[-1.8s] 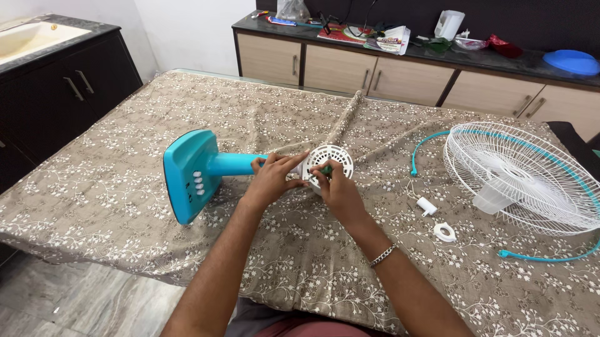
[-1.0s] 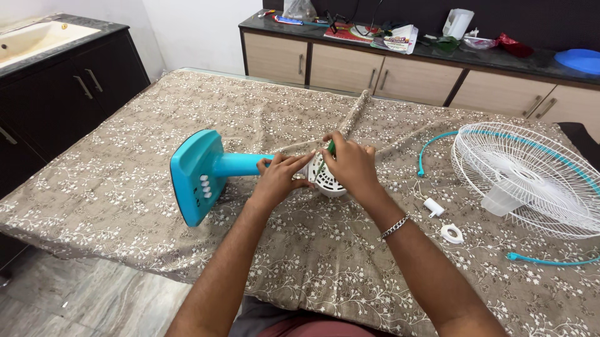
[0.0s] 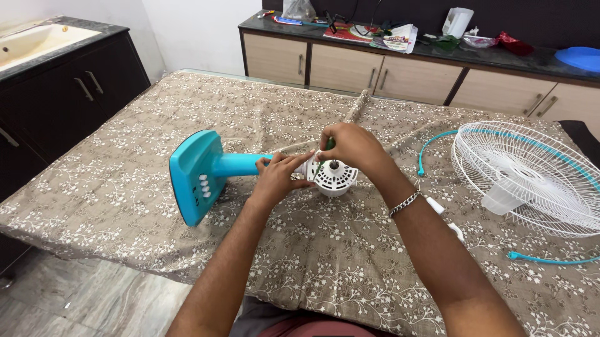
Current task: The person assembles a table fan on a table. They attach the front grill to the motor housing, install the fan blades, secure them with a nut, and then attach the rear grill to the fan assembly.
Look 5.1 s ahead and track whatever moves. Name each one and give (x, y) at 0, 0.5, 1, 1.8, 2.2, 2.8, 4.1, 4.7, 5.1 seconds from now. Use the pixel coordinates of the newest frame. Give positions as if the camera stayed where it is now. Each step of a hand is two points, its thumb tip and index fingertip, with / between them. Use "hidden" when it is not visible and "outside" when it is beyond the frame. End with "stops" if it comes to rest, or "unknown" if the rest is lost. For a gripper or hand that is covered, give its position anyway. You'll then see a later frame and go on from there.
teal table fan body with white motor: (245, 166) (245, 165) (244, 164) (246, 165) (246, 166) (249, 167) (261, 175) stops
green screwdriver: (329, 146) (323, 155) (318, 163) (317, 159) (320, 163) (356, 127) (381, 204) stops
white wire fan grill with perforated hub: (532, 174) (532, 174) (532, 174) (532, 174) (532, 174) (532, 174) (532, 174) (552, 178) (501, 98)
left hand: (313, 189)/(312, 152) (314, 186)/(308, 154) (314, 188)/(311, 153) (312, 184)/(310, 150) (313, 184)/(311, 151) (316, 191)/(314, 153) (329, 196)/(332, 152) (326, 192)/(325, 154) (326, 191)/(323, 149)
right hand: (318, 160)/(326, 150) (309, 166)/(314, 160) (322, 160)/(328, 150) (317, 160)/(325, 151) (323, 158)/(331, 149) (353, 133)/(359, 130) (468, 175)/(494, 159) (511, 194)/(514, 191) (477, 179)/(484, 177)

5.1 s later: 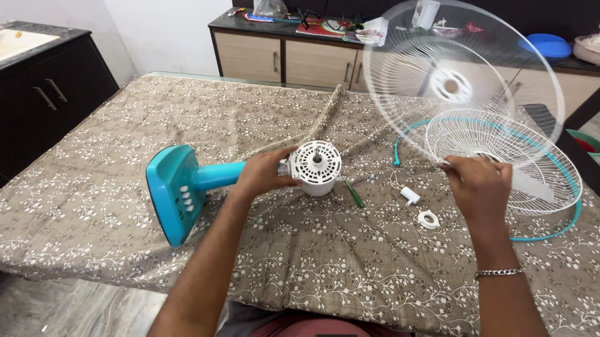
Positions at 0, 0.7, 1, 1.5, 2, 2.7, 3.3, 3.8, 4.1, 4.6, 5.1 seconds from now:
white wire fan grill with perforated hub: (453, 87) (308, 145) (318, 154) (316, 166) (311, 171) (313, 168) (311, 167) (309, 168) (310, 171) (315, 169) (315, 169)
left hand: (300, 187)/(295, 146) (291, 177)/(280, 150) (288, 175)/(277, 150) (285, 179)/(271, 157) (284, 183)/(270, 161) (225, 162)/(233, 151) (227, 183)/(228, 166) (242, 175)/(218, 154) (305, 172)/(306, 148) (320, 170)/(320, 162) (322, 173)/(318, 164)
right hand: (443, 166)/(449, 164) (374, 230)/(372, 228) (374, 230)/(373, 225) (353, 219)/(353, 186) (311, 166)/(311, 161) (312, 157)/(315, 153) (313, 158)/(313, 156) (311, 159)/(312, 156) (312, 160)/(313, 157) (355, 147)/(376, 124) (398, 144)/(407, 138)

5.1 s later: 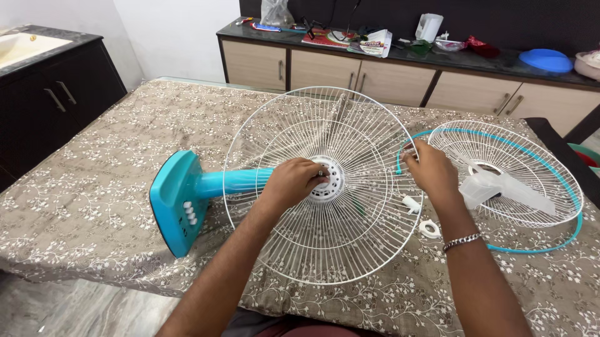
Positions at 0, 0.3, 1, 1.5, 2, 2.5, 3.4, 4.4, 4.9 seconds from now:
white plastic ring nut: (429, 229) (429, 229) (429, 229) (429, 229) (428, 232) (461, 190) (319, 175) stops
left hand: (328, 182)/(324, 173) (328, 180)/(323, 172) (329, 178)/(324, 169) (329, 177)/(324, 169) (329, 176)/(324, 170) (333, 200)/(326, 171) (330, 197)/(319, 145) (327, 188)/(325, 161) (326, 186)/(324, 162)
right hand: (404, 155)/(412, 150) (400, 149)/(409, 147) (453, 171)/(458, 181) (453, 206)/(463, 208) (420, 240)/(429, 236) (450, 197)/(466, 190) (318, 181)/(324, 159) (390, 145)/(413, 125) (403, 143)/(410, 131)

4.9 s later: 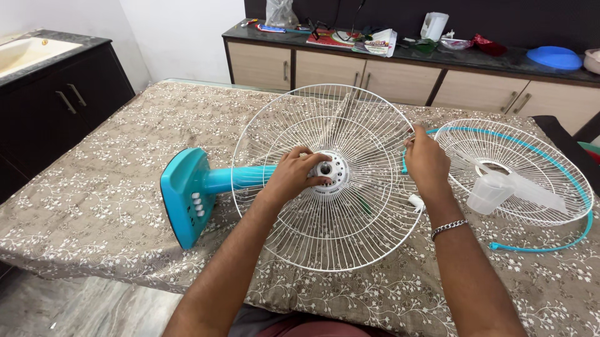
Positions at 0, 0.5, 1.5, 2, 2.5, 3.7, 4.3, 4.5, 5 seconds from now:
left hand: (331, 184)/(329, 160) (329, 189)/(328, 162) (336, 189)/(320, 158) (329, 188)/(324, 160) (329, 185)/(329, 162) (335, 185)/(330, 159) (315, 175)/(324, 147) (331, 186)/(333, 156) (317, 174)/(328, 142)
right hand: (407, 141)/(414, 129) (404, 143)/(413, 132) (342, 176)/(337, 157) (342, 178)/(340, 157) (342, 177)/(340, 157) (342, 178)/(337, 161) stops

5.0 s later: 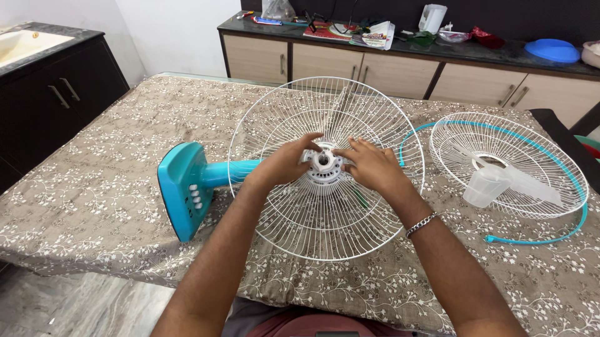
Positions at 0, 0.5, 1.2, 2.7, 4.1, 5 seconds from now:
white plastic ring nut: (323, 160) (323, 159) (323, 161) (322, 166) (325, 174) (326, 174)
left hand: (314, 165)/(324, 133) (326, 177)/(326, 129) (330, 180)/(326, 133) (332, 185)/(337, 138) (328, 197)/(332, 158) (320, 188)/(328, 151)
right hand: (340, 170)/(334, 153) (341, 170)/(333, 152) (341, 173)/(334, 154) (340, 176)/(337, 158) (343, 185)/(339, 163) (342, 184)/(338, 162)

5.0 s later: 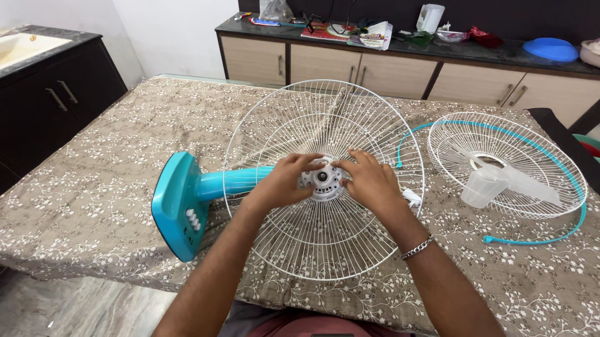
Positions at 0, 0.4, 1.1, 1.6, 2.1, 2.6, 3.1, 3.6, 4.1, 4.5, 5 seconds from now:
left hand: (316, 191)/(325, 154) (314, 183)/(319, 146) (322, 190)/(315, 149) (328, 195)/(319, 150) (310, 171)/(313, 145) (333, 187)/(324, 151) (329, 189)/(322, 143) (314, 183)/(325, 159) (338, 187)/(321, 148) (333, 180)/(319, 142) (317, 181)/(312, 137)

